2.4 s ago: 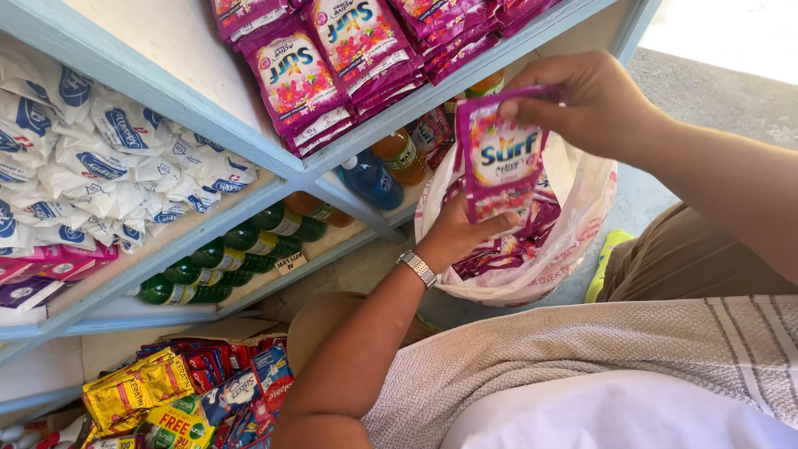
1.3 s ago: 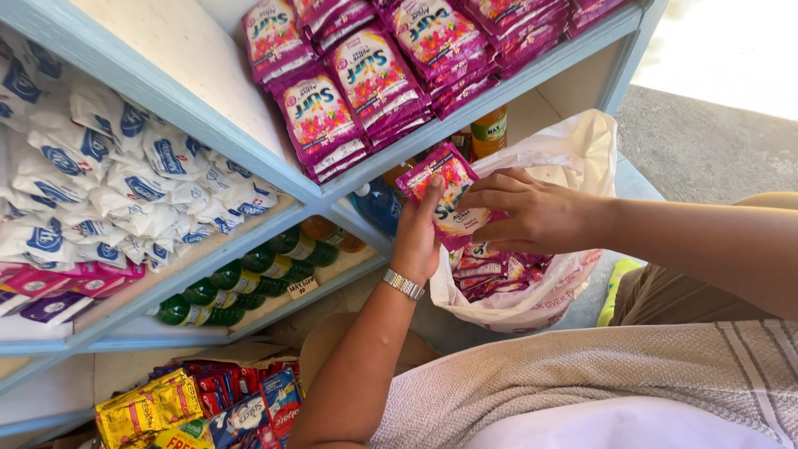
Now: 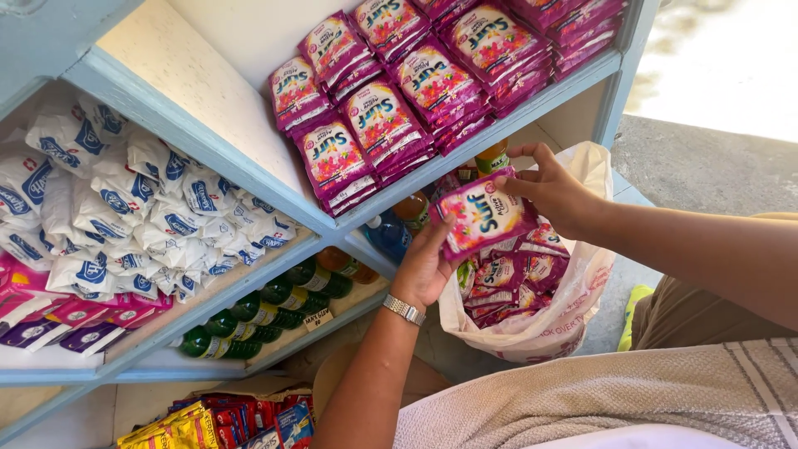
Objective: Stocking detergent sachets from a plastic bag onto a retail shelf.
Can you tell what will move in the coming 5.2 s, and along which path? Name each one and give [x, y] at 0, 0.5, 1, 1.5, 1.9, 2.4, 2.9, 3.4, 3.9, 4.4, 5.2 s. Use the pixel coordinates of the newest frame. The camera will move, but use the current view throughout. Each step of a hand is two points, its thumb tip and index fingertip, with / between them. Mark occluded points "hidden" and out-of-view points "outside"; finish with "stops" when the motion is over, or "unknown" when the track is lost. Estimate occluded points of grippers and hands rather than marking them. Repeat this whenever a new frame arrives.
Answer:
magenta Surf detergent sachet strip: [484, 215] [494, 225] [523, 241] [498, 247] [473, 209] [447, 125] [463, 2] [475, 34] [490, 11] [485, 23] hidden
left hand: [446, 217]/[459, 209] [470, 233]/[477, 228] [483, 239]/[497, 218] [481, 237]/[489, 236] [459, 218]/[461, 203] [446, 158]/[437, 128] [459, 26]/[455, 17] [479, 49]/[408, 4] [504, 58]/[510, 20] [483, 210]/[496, 186] [442, 274]/[443, 257]
right hand: [502, 180]/[510, 157] [498, 208]/[498, 184] [514, 232]/[480, 184] [492, 216]/[491, 185] [497, 210]/[494, 159] [496, 146]/[477, 100] [517, 40]/[504, 15] [522, 68]/[512, 28] [548, 46]/[540, 32] [595, 31]/[585, 23] [510, 242]/[491, 233]

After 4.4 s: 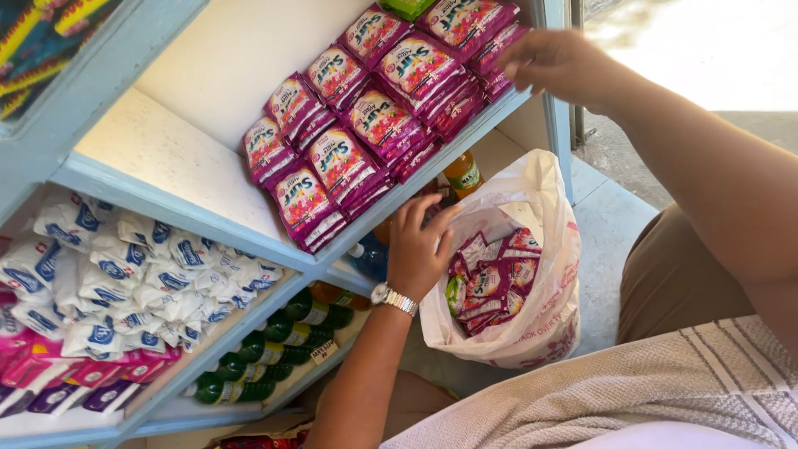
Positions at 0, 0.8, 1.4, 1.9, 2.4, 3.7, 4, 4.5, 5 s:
magenta Surf detergent sachet strip: hidden hidden hidden hidden hidden [441, 242] [446, 230] [457, 218] [456, 253]
left hand: [450, 230]/[457, 206] [425, 296]/[424, 280] [425, 286]/[430, 267] [424, 283]/[426, 264] [421, 282]/[424, 263] [438, 256]/[429, 231] [440, 247]/[437, 238] [465, 264]/[467, 253] [447, 258]/[453, 250]
right hand: [512, 58]/[504, 53] [490, 256]/[473, 250] [494, 293]/[484, 283] [492, 290]/[490, 283] [474, 281]/[467, 275] [457, 229]/[453, 230] [453, 229]/[444, 222] [453, 184]/[450, 185] [466, 229]/[443, 197]

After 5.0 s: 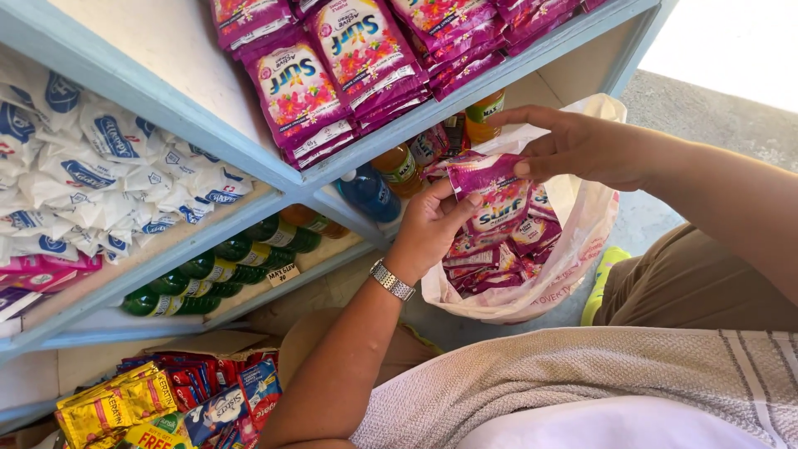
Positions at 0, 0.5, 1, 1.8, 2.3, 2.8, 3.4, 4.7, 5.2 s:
magenta Surf detergent sachet strip: [490, 196] [496, 183] [494, 185] [503, 206] [525, 171] [527, 185] [481, 193] [467, 186] [470, 176]
left hand: [476, 199]/[482, 190] [471, 186]/[463, 154] [466, 181]/[462, 155] [484, 192]/[477, 176] [508, 219]/[514, 211] [496, 199]/[519, 203] [431, 154]/[486, 161] [445, 158]/[468, 161] [442, 164]/[454, 159]
right hand: [521, 171]/[494, 122] [521, 156]/[498, 131] [527, 161]/[510, 137] [510, 188]/[501, 179] [544, 109]/[532, 111] [547, 98]/[536, 90] [510, 228]/[493, 221] [496, 198]/[484, 174] [508, 177]/[492, 173]

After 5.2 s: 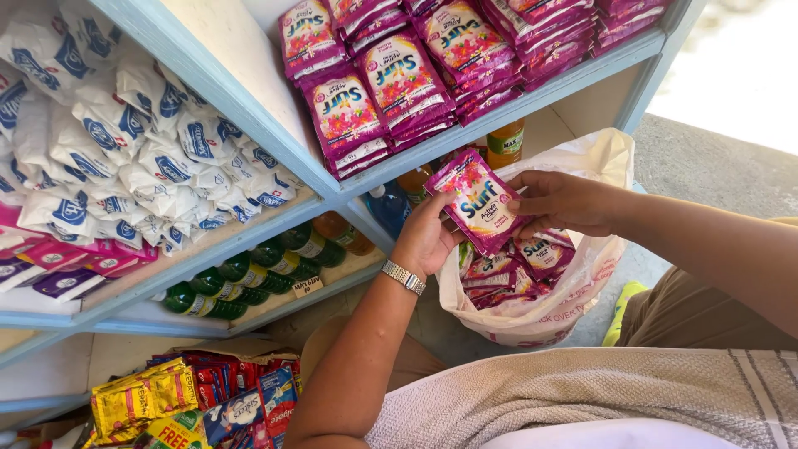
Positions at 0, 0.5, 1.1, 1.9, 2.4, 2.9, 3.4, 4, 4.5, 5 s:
magenta Surf detergent sachet strip: [476, 202] [468, 155] [441, 37] [444, 42] [454, 25] hidden hidden hidden hidden hidden
left hand: [451, 192]/[462, 188] [434, 154]/[441, 148] [415, 22]/[403, 6] [466, 37]/[429, 3] [496, 127]/[503, 78] [458, 243]/[448, 244] [458, 234]/[476, 212] [458, 233]/[473, 215] [456, 234]/[470, 215] [450, 216]/[457, 191]
right hand: [511, 203]/[497, 200] [518, 167]/[500, 146] [500, 98]/[498, 52] [510, 88]/[508, 60] [526, 93]/[523, 73] [479, 218]/[503, 228] [506, 245]/[502, 243] [512, 239]/[516, 236] [497, 235]/[494, 221] [492, 217]/[477, 209]

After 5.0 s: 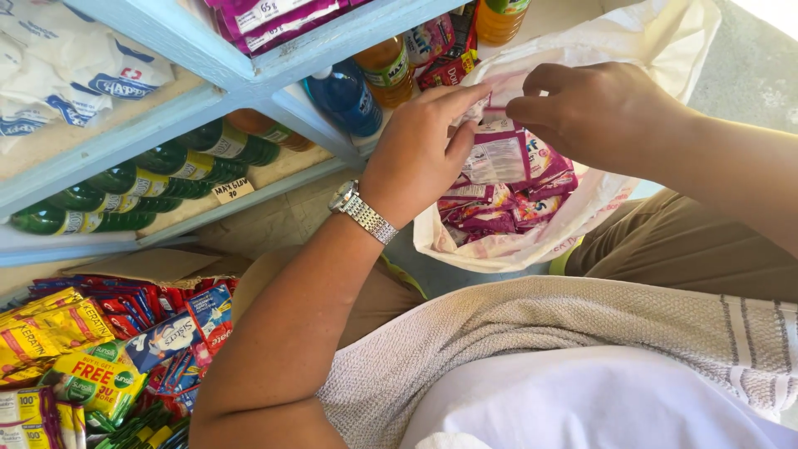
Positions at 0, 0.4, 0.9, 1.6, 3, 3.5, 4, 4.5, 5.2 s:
magenta Surf detergent sachet strip: [496, 147] [521, 116] [543, 100] [529, 127] [541, 89] [518, 65] [541, 90] [568, 97] [574, 90]
left hand: [474, 123]/[492, 83] [453, 117]/[476, 61] [507, 135]/[511, 106] [504, 124]/[518, 110] [516, 100]/[521, 85] [451, 49]/[467, 48] [501, 92]/[511, 85] [530, 131]/[530, 79] [531, 105]/[543, 63]
right hand: [530, 128]/[511, 113] [577, 82]/[574, 67] [619, 37]/[619, 23] [589, 87]/[580, 76] [567, 112]/[556, 73] [581, 114]/[562, 53] [603, 85]/[591, 6] [610, 66]/[595, 33] [610, 71]/[591, 34]

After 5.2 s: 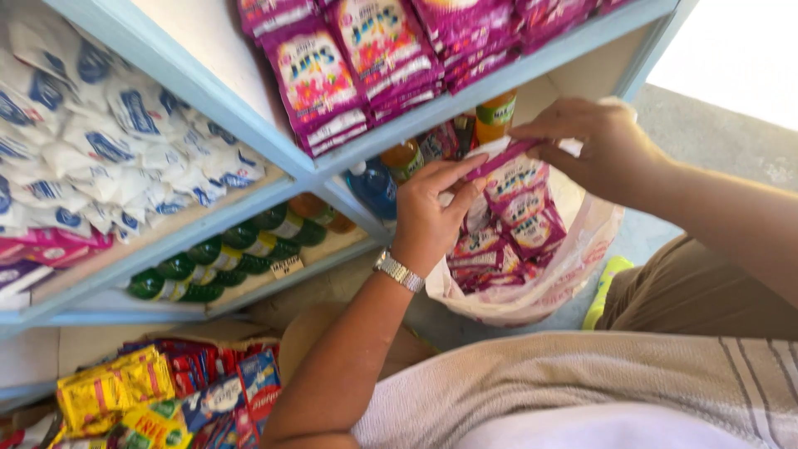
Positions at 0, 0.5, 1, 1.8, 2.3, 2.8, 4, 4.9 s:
magenta Surf detergent sachet strip: [509, 172] [500, 184] [505, 195] [518, 167] [528, 150] [525, 168] [497, 202] [452, 167]
left hand: [481, 184]/[482, 156] [472, 182]/[473, 163] [484, 179]/[484, 172] [374, 125]/[451, 117] [375, 132]/[449, 123] [437, 161]/[497, 174] [436, 156]/[507, 180] [439, 164]/[438, 149]
right hand: [531, 159]/[511, 137] [525, 165]/[509, 148] [509, 201]/[495, 177] [530, 147]/[525, 137] [539, 120]/[535, 110] [539, 104]/[531, 96] [502, 192]/[485, 179] [492, 212]/[493, 123]

